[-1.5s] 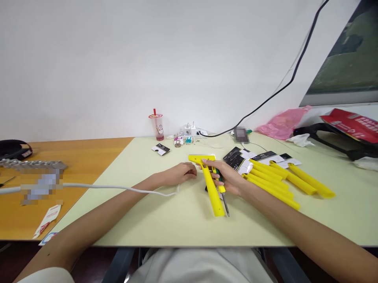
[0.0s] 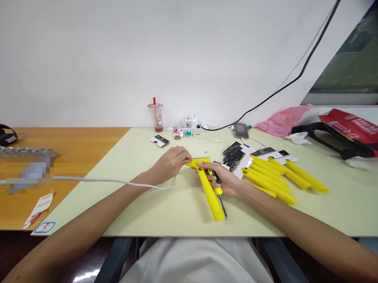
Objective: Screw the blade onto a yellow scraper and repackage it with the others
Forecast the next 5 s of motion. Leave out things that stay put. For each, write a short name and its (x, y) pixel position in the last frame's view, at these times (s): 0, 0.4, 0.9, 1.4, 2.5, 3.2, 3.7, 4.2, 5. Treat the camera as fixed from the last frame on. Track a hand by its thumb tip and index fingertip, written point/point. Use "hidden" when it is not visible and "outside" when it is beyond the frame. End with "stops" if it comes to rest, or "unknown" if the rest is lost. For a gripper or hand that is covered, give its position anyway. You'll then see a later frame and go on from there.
yellow scraper: (207, 186) (206, 185) (206, 189) (206, 202) (206, 188) stops
green and yellow screwdriver: (218, 189) (217, 189) (218, 193) (217, 201) (217, 191) stops
left hand: (187, 159)/(189, 163) (188, 161)/(190, 164) (195, 160)/(194, 162) (202, 173)/(198, 172) (192, 163)/(192, 161) (192, 165)/(192, 161) (192, 167)/(189, 167) (192, 166)/(187, 169) (190, 164)/(188, 166)
right hand: (196, 165)/(196, 172) (195, 165)/(196, 170) (194, 169)/(193, 177) (189, 180)/(189, 189) (195, 168)/(192, 175) (195, 169)/(193, 176) stops

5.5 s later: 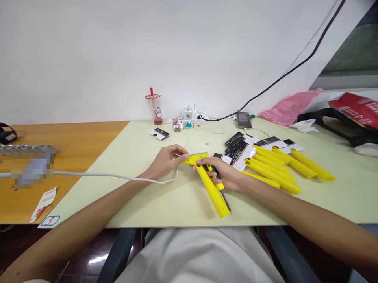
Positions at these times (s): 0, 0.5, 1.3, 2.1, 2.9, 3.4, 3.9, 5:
yellow scraper: (209, 182) (208, 182) (208, 182) (205, 174) (207, 154) (209, 144) (205, 143) (168, 145)
green and yellow screwdriver: (219, 185) (220, 184) (219, 185) (218, 179) (229, 170) (231, 164) (231, 162) (233, 111)
left hand: (193, 156)/(187, 156) (194, 156)/(189, 159) (191, 154)/(189, 153) (200, 162)/(206, 150) (215, 161)/(221, 134) (207, 159)/(227, 137) (197, 157)/(224, 141) (181, 132)/(175, 119)
right hand: (195, 162)/(191, 170) (196, 161)/(194, 169) (196, 162)/(193, 170) (201, 152)/(204, 157) (215, 142)/(216, 149) (234, 136)/(225, 161) (238, 131)/(220, 158) (212, 117)/(213, 120)

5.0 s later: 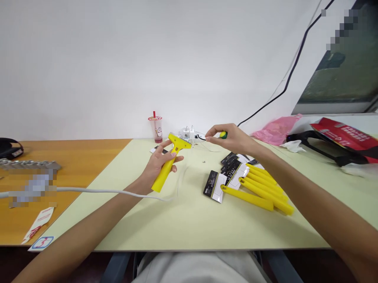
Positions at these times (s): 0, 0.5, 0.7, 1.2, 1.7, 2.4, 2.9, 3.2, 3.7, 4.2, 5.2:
yellow scraper: (168, 164) (168, 170) (169, 172) (171, 174) (171, 175) (175, 178) stops
green and yellow screwdriver: (223, 135) (218, 150) (212, 145) (205, 145) (207, 144) (197, 137) (195, 140) (195, 140) (196, 142) (192, 142) (183, 141)
small metal screw: (203, 162) (203, 162) (203, 162) (203, 162) (203, 160) (187, 158) (186, 161) (186, 162) (187, 163) (186, 162) (182, 160)
left hand: (179, 153)/(174, 140) (174, 163)/(176, 149) (177, 164)/(177, 151) (179, 166)/(179, 155) (179, 166)/(178, 155) (182, 170)/(183, 160) (184, 172)/(188, 162) (184, 173)/(188, 162) (187, 173)/(189, 163) (186, 171)/(187, 162) (184, 169)/(182, 159)
right hand: (206, 140)/(208, 142) (205, 155)/(203, 150) (206, 145)/(206, 143) (201, 143)/(203, 141) (202, 141)/(204, 140) (195, 135)/(197, 131) (192, 137)/(194, 135) (192, 139)/(193, 136) (191, 141)/(193, 138) (186, 138)/(190, 139) (183, 144)/(182, 140)

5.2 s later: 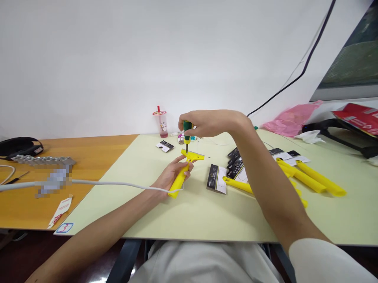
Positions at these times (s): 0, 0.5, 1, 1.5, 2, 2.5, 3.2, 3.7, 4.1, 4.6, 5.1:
yellow scraper: (182, 173) (181, 173) (180, 173) (180, 173) (180, 172) (180, 172) (178, 170) stops
left hand: (189, 163)/(187, 153) (188, 163)/(185, 154) (187, 163)/(184, 154) (187, 162)/(184, 153) (186, 162)/(184, 152) (186, 161)/(182, 153) (184, 160)/(182, 150) (183, 160)/(181, 151) stops
right hand: (186, 137)/(186, 133) (189, 140)/(187, 134) (184, 139)/(184, 133) (182, 140)/(182, 134) (179, 136)/(181, 131) (177, 135)/(182, 131) (183, 137)/(181, 131) (184, 136)/(181, 128) (180, 133)/(179, 125) (180, 133)/(176, 127) (175, 134)/(183, 128)

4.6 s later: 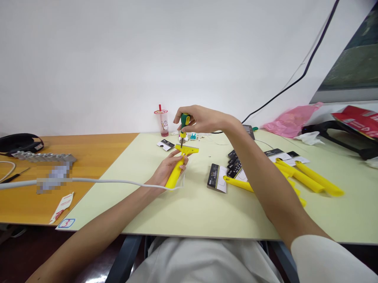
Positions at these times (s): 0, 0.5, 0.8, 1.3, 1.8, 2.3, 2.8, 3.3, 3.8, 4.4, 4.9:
green and yellow screwdriver: (184, 129) (185, 129) (186, 130) (187, 132) (186, 128) (192, 125) (202, 132) (205, 137) (206, 139) (204, 126) (194, 127)
small metal screw: (210, 156) (210, 156) (210, 156) (210, 156) (210, 156) (210, 156) (210, 156) (210, 156) (210, 156) (202, 146) (190, 148)
right hand: (182, 132)/(178, 126) (177, 132)/(186, 126) (177, 134)/(189, 126) (176, 134)/(190, 127) (178, 130)/(187, 125) (192, 127)/(191, 121) (200, 134)/(198, 129) (203, 138)/(201, 134) (206, 139)/(203, 135) (201, 129)/(202, 122) (192, 128)/(192, 121)

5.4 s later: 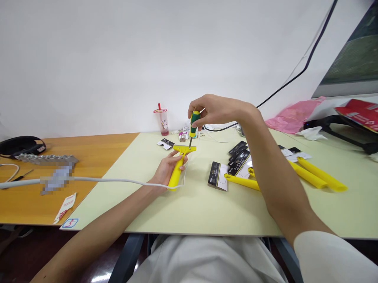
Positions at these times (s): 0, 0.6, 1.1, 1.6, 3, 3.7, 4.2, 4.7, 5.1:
right hand: (190, 129)/(190, 121) (190, 130)/(191, 123) (190, 129)/(192, 122) (190, 127)/(193, 121) stops

